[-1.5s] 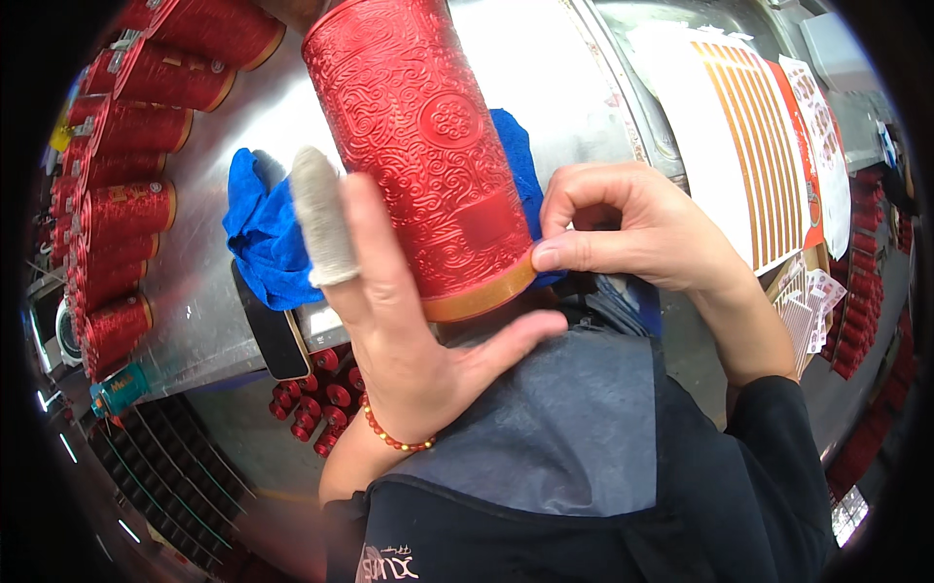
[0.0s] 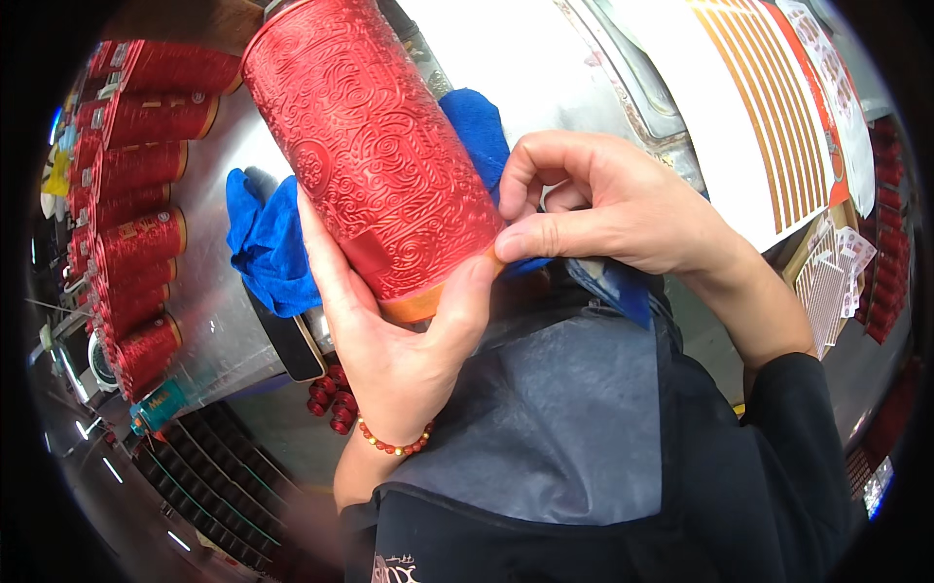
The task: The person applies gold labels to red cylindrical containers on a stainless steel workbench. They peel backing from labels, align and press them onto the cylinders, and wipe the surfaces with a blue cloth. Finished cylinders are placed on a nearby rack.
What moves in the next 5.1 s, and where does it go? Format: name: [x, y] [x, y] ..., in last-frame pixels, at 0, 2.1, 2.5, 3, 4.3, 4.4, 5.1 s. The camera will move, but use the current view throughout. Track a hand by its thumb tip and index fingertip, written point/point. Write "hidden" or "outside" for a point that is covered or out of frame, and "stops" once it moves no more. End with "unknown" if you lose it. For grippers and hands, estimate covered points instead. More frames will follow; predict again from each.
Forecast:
blue plastic scraper: [610, 286] [555, 258] [556, 252] [559, 244] [567, 248] [570, 241] [553, 240]
left hand: [489, 256]/[313, 170] [481, 341]/[447, 283] [479, 338]/[445, 281] [475, 340]/[441, 283] [511, 332]/[488, 278] [511, 331]/[492, 278] [495, 315]/[472, 268]
right hand: [502, 253]/[511, 219] [556, 241]/[537, 193] [556, 245]/[537, 198] [556, 237]/[536, 188] [555, 237]/[536, 190] [559, 228]/[536, 182] [542, 225]/[521, 181]

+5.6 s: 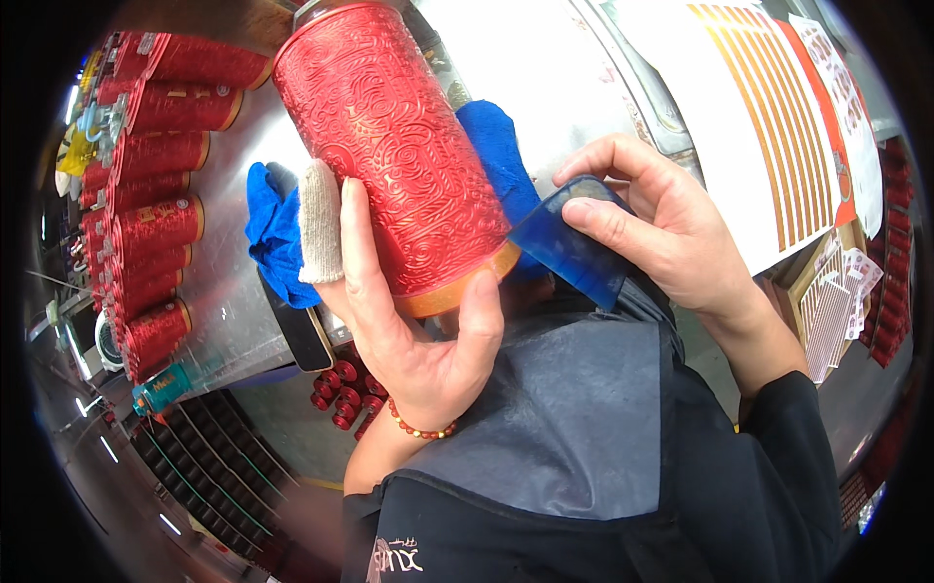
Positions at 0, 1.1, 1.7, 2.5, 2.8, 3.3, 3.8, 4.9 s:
blue plastic scraper: [572, 243] [555, 293] [567, 264] [561, 221] [597, 177] [602, 183] [505, 298] [508, 299]
left hand: [472, 268]/[339, 180] [474, 294]/[335, 202] [496, 311]/[341, 218] [488, 253]/[364, 172] [490, 249]/[355, 167] [492, 286]/[333, 171] [444, 177]/[319, 89] [382, 142]/[330, 60]
right hand: [570, 215]/[554, 184] [494, 298]/[537, 250] [520, 206]/[524, 192] [544, 256]/[526, 204] [580, 206]/[565, 160] [611, 207]/[572, 173] [554, 289]/[500, 289] [555, 292]/[498, 293]

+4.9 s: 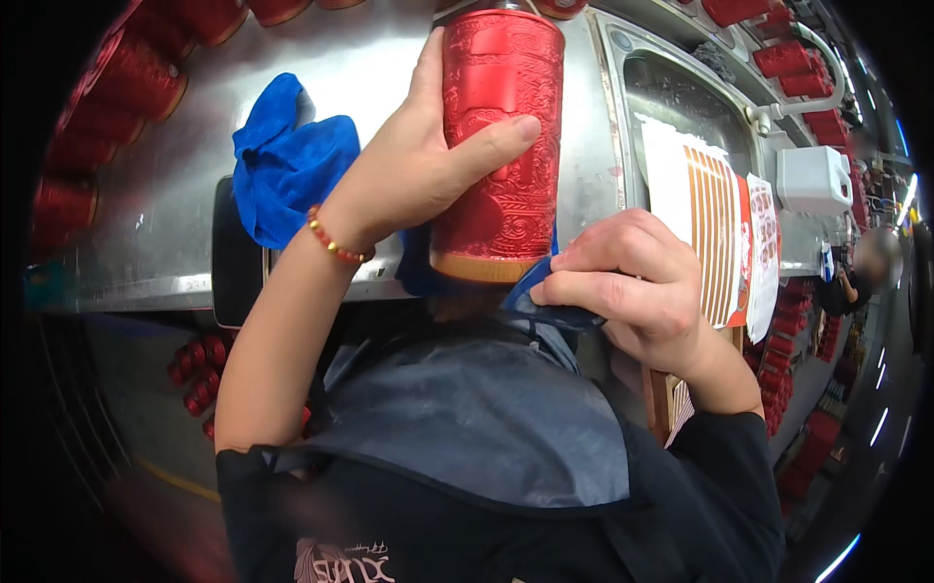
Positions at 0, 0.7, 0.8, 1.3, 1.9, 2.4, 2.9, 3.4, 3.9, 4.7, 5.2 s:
red embossed cylindrical bottle: [498, 143] [492, 148] [488, 149] [457, 150] [460, 143] [488, 148] stops
blue plastic scraper: [543, 294] [755, 162] [763, 170] [733, 141] [691, 108] [645, 147] [664, 177] [780, 43] [782, 48] [784, 50] [794, 67]
white gooseneck faucet: [835, 90] [835, 90] [835, 90] [808, 89] [844, 105] [844, 105] [844, 105] [835, 84] stops
left hand: [560, 136]/[482, 40] [501, 129]/[452, 59] [493, 129]/[442, 58] [448, 139]/[410, 56] [451, 121]/[419, 53] [505, 125]/[424, 48] [502, 109]/[429, 48] [500, 117]/[429, 48] unknown
right hand: [577, 299]/[547, 285] [770, 145]/[756, 135] [781, 140]/[761, 144] [745, 111]/[748, 119] [695, 74]/[696, 83] [636, 156]/[617, 113] [657, 183]/[634, 110] [779, 11]/[777, 25] [789, 21]/[777, 29] [787, 21]/[772, 30] [800, 36]/[785, 42]

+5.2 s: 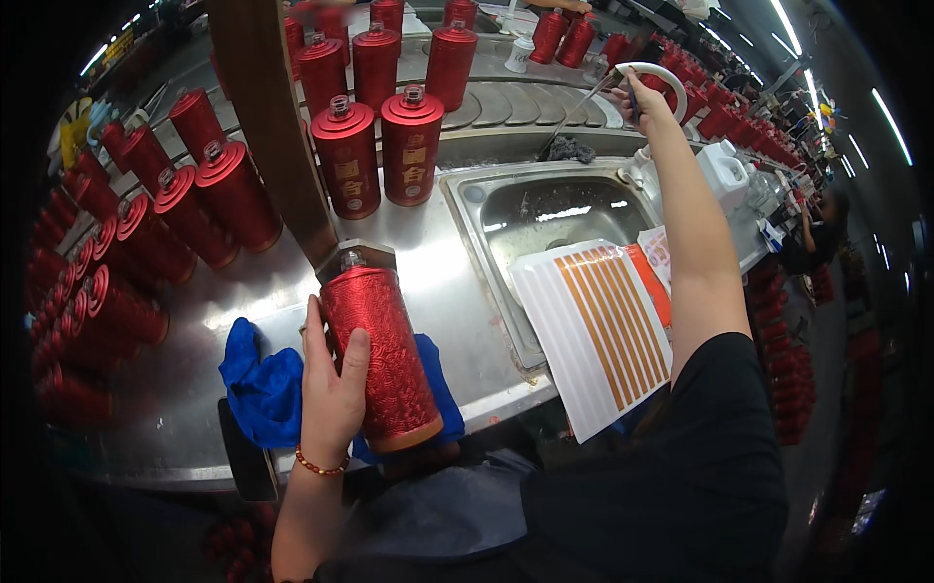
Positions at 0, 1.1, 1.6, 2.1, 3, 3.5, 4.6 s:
red embossed cylindrical bottle: [379, 354] [375, 349] [356, 326] [361, 333] [373, 356] stops
blue plastic scraper: [633, 102] hidden hidden hidden [417, 453] [430, 461] [452, 432]
left hand: [358, 330]/[320, 300] [401, 347]/[330, 278] [374, 339]/[307, 273] [372, 338]/[311, 275] [379, 357]/[321, 291] [361, 354]/[336, 296] [380, 345]/[339, 284]
right hand: [624, 67]/[616, 85] [452, 460]/[438, 453] [419, 461]/[404, 454] [428, 454]/[398, 449] [457, 457]/[433, 452] [468, 457]/[445, 454] [479, 437]/[456, 434]

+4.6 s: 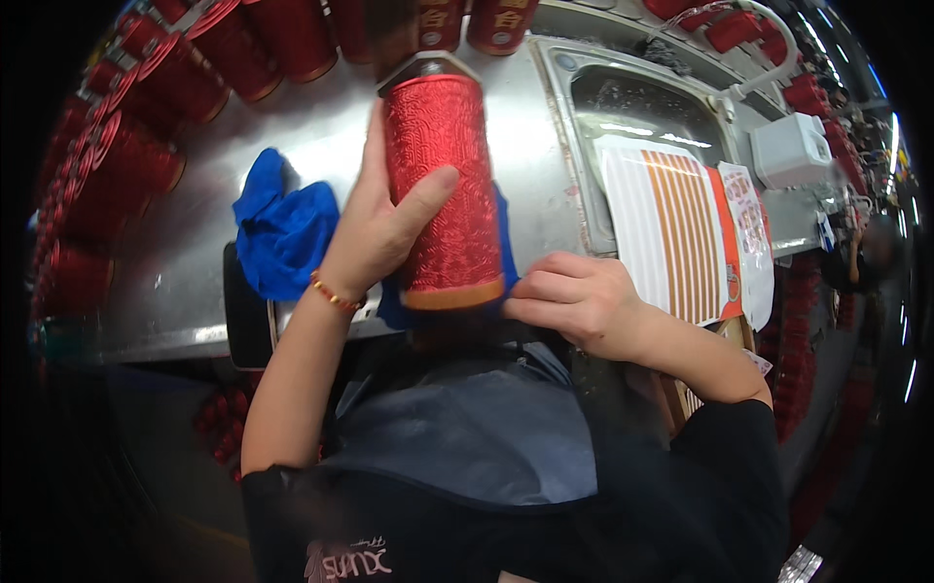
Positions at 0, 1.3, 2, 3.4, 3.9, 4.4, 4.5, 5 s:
red embossed cylindrical bottle: [444, 189] [451, 190] [401, 194] [439, 193] stops
blue plastic scraper: [509, 303] [493, 306] [553, 304] [697, 240] [649, 274] [612, 285] [582, 229] [522, 181]
gold character decal label: hidden hidden hidden [628, 209] [594, 239] [560, 266] [533, 199] [463, 190]
left hand: [455, 167]/[405, 107] [478, 170]/[398, 86] [345, 200]/[360, 170] [469, 309]/[384, 172] [482, 302]/[380, 170] [494, 300]/[391, 161] [489, 299]/[385, 162] [478, 265]/[386, 155]
right hand: [539, 315]/[514, 305] [528, 323]/[504, 308] [566, 306]/[567, 289] [687, 189]/[677, 169] [631, 234]/[627, 209] [587, 245]/[591, 218] [537, 182]/[530, 164] [468, 129]/[455, 115]

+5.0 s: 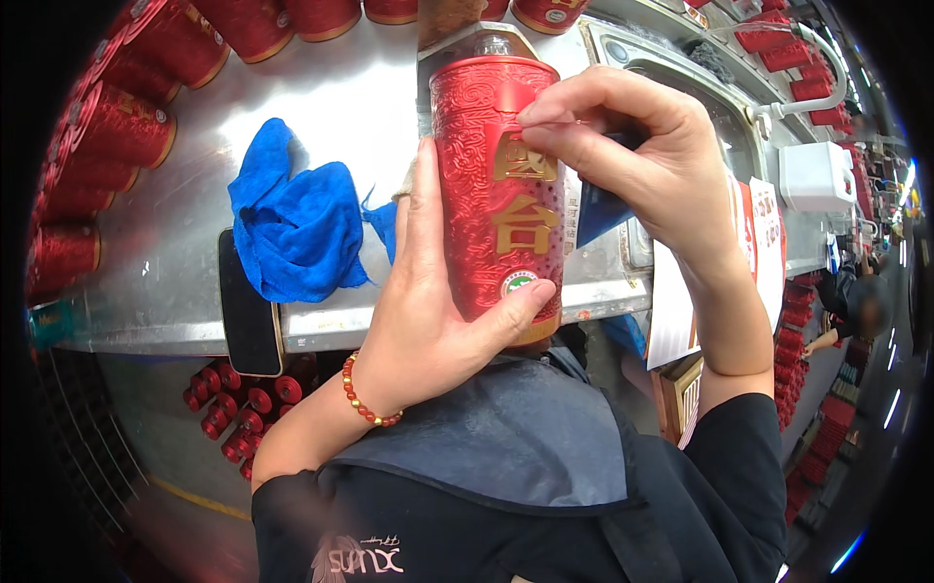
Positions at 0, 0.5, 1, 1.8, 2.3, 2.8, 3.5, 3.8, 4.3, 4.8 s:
blue plastic scraper: [601, 208] [593, 204] [592, 203] [589, 191] [592, 231] [593, 225] [591, 189] [593, 191] [592, 277] [593, 295]
gold character decal label: [525, 204] [520, 200] [517, 200] [514, 199] [509, 201] [507, 201] [509, 197] [509, 198] [497, 196] [502, 193]
left hand: [527, 287]/[427, 143] [543, 293]/[422, 146] [531, 250]/[424, 143] [501, 203]/[418, 125] [490, 141]/[434, 84] [491, 127]/[435, 73] [485, 100]/[453, 66] [486, 99]/[454, 68] [480, 189]/[428, 119] [477, 202]/[433, 129]
right hand: [544, 132]/[528, 111] [533, 136]/[523, 116] [524, 144]/[514, 114] [534, 119]/[528, 68] [527, 171]/[534, 82] [526, 156]/[526, 81] [524, 102]/[518, 66] [525, 107]/[511, 70] [542, 207]/[530, 141] [536, 230]/[534, 146]

